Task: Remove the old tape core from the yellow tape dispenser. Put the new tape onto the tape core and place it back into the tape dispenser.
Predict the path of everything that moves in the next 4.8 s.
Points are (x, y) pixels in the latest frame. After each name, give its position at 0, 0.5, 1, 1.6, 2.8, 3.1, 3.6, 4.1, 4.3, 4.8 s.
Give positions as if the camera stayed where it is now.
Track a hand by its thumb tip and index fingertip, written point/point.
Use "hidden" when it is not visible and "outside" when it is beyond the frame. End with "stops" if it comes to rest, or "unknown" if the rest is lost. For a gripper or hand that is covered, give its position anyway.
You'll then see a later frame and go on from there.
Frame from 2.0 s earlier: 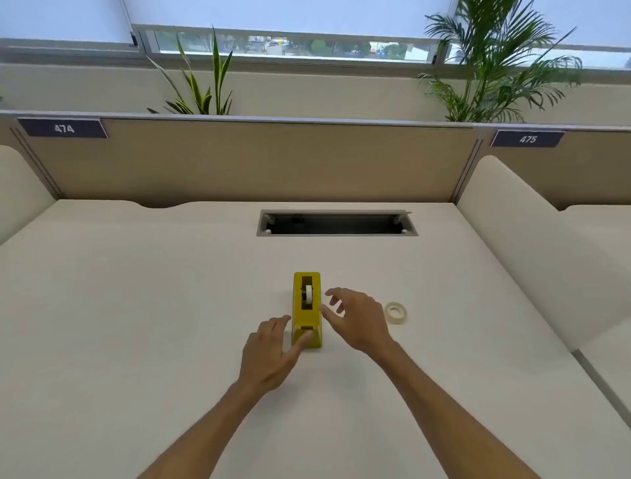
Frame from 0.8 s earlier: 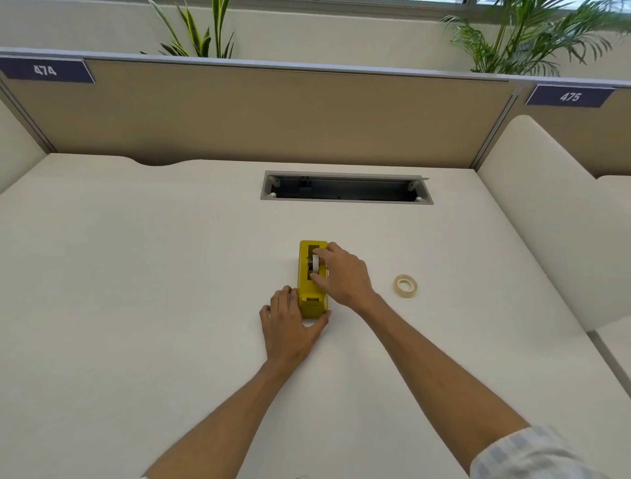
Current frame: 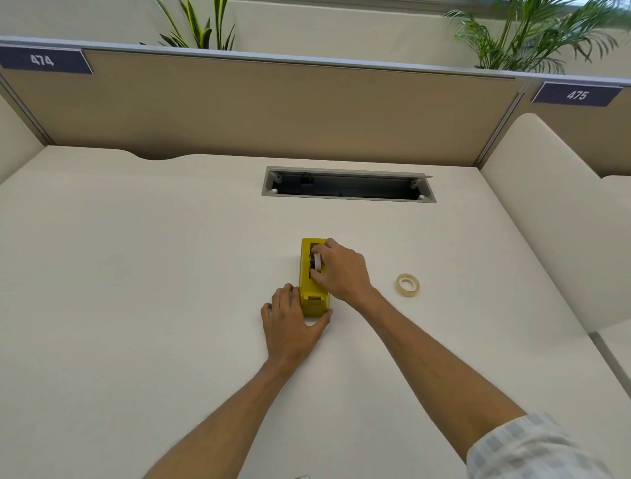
black tape core spindle: (313, 262) (313, 258) (313, 256) (314, 256) (312, 258) (316, 268) (322, 276) (319, 283) (317, 286) (317, 279)
thin white tape roll: (317, 262) (318, 258) (318, 256) (319, 256) (319, 257) (323, 267) (330, 278) (346, 274) (363, 276) (368, 281)
left hand: (328, 310)/(296, 292) (329, 310)/(296, 291) (329, 310)/(296, 291) (329, 311)/(295, 290) (316, 313)/(294, 280) (302, 271)/(306, 261) (314, 277)/(322, 271) (311, 286)/(319, 280) (313, 295)/(317, 282) (315, 286)/(311, 274)
right hand: (308, 266)/(314, 250) (307, 262)/(316, 248) (307, 262)/(315, 248) (307, 260)/(316, 245) (309, 263)/(315, 246) (312, 274)/(316, 256) (325, 293)/(325, 260) (344, 284)/(345, 258) (357, 283)/(362, 257) (363, 290)/(369, 273)

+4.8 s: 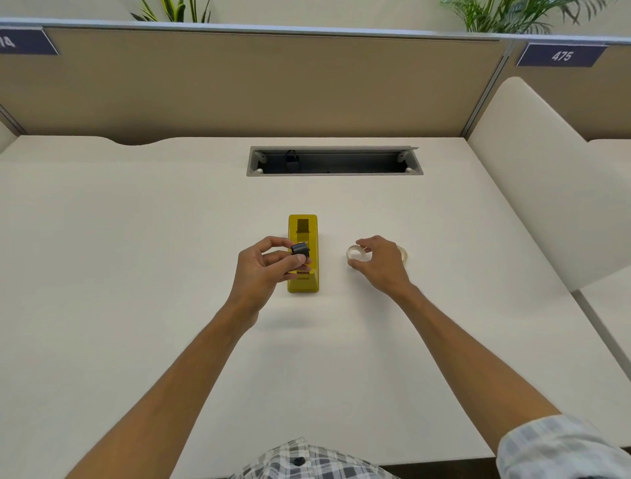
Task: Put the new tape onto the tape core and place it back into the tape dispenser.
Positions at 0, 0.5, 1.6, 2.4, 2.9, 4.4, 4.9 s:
black tape core spindle: (301, 250) (302, 253) (297, 256) (310, 254) (314, 257) (312, 258) (306, 250)
beige tape roll: (402, 255) (402, 255) (386, 241) (325, 257) (325, 259) (320, 261) (311, 250)
left hand: (300, 257)/(296, 247) (300, 259)/(300, 244) (289, 256)/(299, 247) (301, 257)/(306, 245) (309, 267)/(309, 248) (307, 272)/(310, 250) (295, 270)/(288, 248)
right hand: (351, 262)/(357, 246) (347, 263)/(359, 244) (377, 245)/(388, 230) (327, 268)/(327, 239) (324, 275)/(322, 238) (308, 260)/(321, 261) (303, 252)/(313, 252)

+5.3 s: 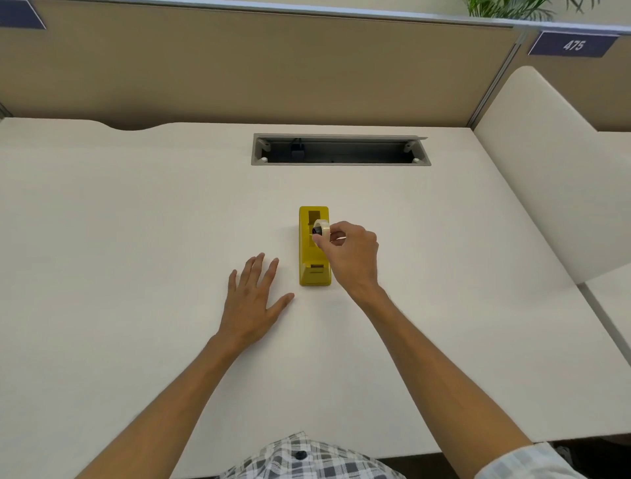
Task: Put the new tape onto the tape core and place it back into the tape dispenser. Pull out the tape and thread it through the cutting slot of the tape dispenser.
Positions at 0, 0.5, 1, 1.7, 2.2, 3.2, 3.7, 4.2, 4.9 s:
black tape core spindle: (317, 231) (310, 220) (311, 219) (309, 217) (309, 222) (310, 227) stops
beige tape roll: (322, 230) (317, 221) (318, 220) (316, 218) (315, 222) (316, 227) stops
left hand: (289, 293)/(273, 260) (283, 295)/(268, 265) (282, 295)/(267, 265) (281, 295)/(266, 266) (282, 295)/(267, 265) (288, 293)/(269, 262) (308, 282)/(293, 260) (305, 285)/(293, 260) (319, 234)/(316, 211)
right hand: (315, 233)/(323, 232) (309, 223)/(317, 229) (310, 221)/(319, 231) (310, 220)/(322, 231) (307, 224)/(323, 218) (311, 238)/(311, 214) (309, 239)/(311, 215) (309, 238)/(312, 212) (317, 226)/(319, 226)

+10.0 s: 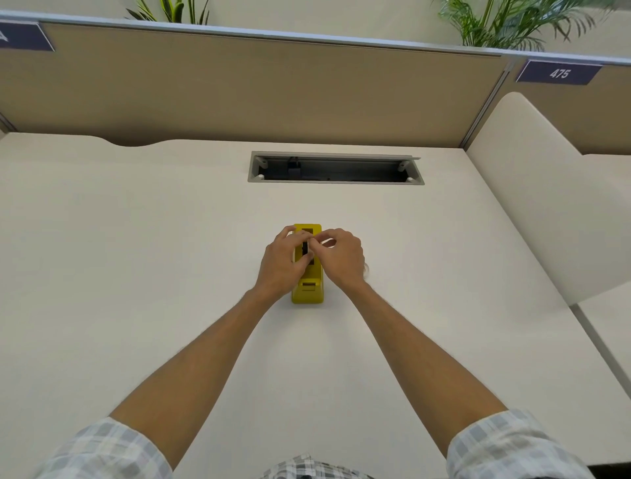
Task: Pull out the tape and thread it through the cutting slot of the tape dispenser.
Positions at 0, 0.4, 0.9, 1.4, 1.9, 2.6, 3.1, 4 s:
left hand: (311, 251)/(314, 237) (311, 249)/(310, 231) (310, 251)/(312, 235) (309, 253)/(312, 237) (314, 252)/(304, 230) (316, 257)/(307, 237) (320, 261)/(305, 227) (323, 262)/(309, 218)

